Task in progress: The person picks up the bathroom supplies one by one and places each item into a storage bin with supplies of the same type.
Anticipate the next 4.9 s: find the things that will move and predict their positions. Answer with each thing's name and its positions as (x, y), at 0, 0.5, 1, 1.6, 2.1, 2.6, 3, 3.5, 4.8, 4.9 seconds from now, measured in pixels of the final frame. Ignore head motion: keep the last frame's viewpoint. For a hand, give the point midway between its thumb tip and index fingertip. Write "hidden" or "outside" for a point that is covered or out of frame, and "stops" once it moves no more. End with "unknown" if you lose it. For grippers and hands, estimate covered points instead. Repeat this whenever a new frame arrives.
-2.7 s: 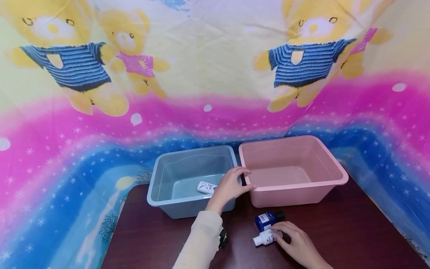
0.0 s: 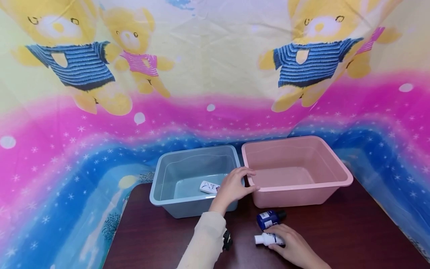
small white spray bottle: (269, 239) (272, 238) (277, 235) (280, 230) (283, 224) (286, 219) (288, 217) (291, 213) (300, 199) (301, 198)
right hand: (269, 241) (272, 239) (278, 236) (280, 231) (283, 225) (285, 220) (288, 217) (291, 213) (301, 200) (302, 199)

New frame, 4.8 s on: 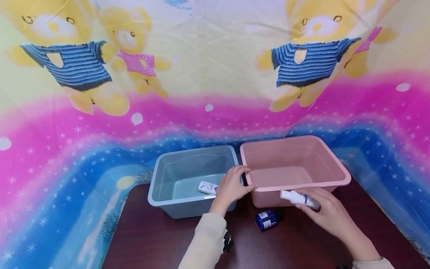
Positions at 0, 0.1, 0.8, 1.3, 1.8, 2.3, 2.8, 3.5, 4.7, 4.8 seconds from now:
small white spray bottle: (299, 199) (300, 198) (303, 188) (304, 180) (305, 173) (304, 169) (304, 164) (302, 159) stops
right hand: (300, 200) (301, 199) (305, 189) (305, 180) (307, 174) (306, 170) (305, 163) stops

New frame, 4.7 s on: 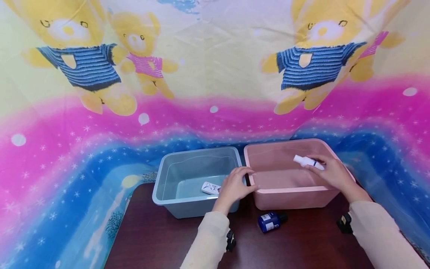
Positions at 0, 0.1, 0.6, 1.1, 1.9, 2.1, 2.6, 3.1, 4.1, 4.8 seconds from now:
small white spray bottle: (309, 162) (309, 162) (304, 162) (302, 162) (302, 162) (302, 162) (297, 185) stops
right hand: (309, 162) (309, 162) (305, 163) (302, 163) (303, 162) (304, 162) (306, 160) (306, 162) (306, 172) (306, 183)

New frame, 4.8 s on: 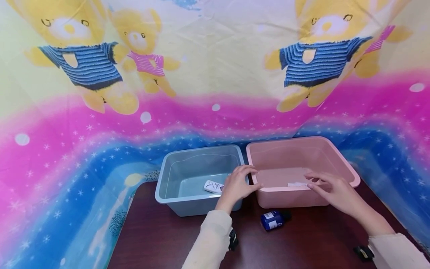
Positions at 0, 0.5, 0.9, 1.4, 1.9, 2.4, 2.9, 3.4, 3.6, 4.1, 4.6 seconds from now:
right hand: (310, 182) (308, 191) (306, 199) (300, 206) (294, 212) (288, 214) (285, 216) (283, 215) (282, 215) (279, 215) (276, 215)

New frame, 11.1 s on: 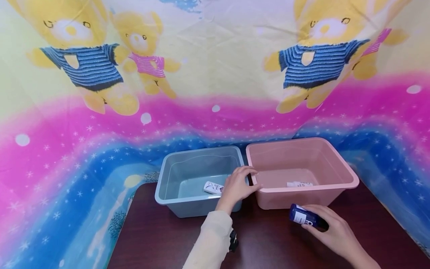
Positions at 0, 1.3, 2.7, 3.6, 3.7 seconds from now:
dark blue bottle with black cap: (308, 218) (314, 208) (316, 195) (317, 189) (317, 189)
right hand: (306, 218) (313, 208) (316, 197) (318, 191) (318, 190)

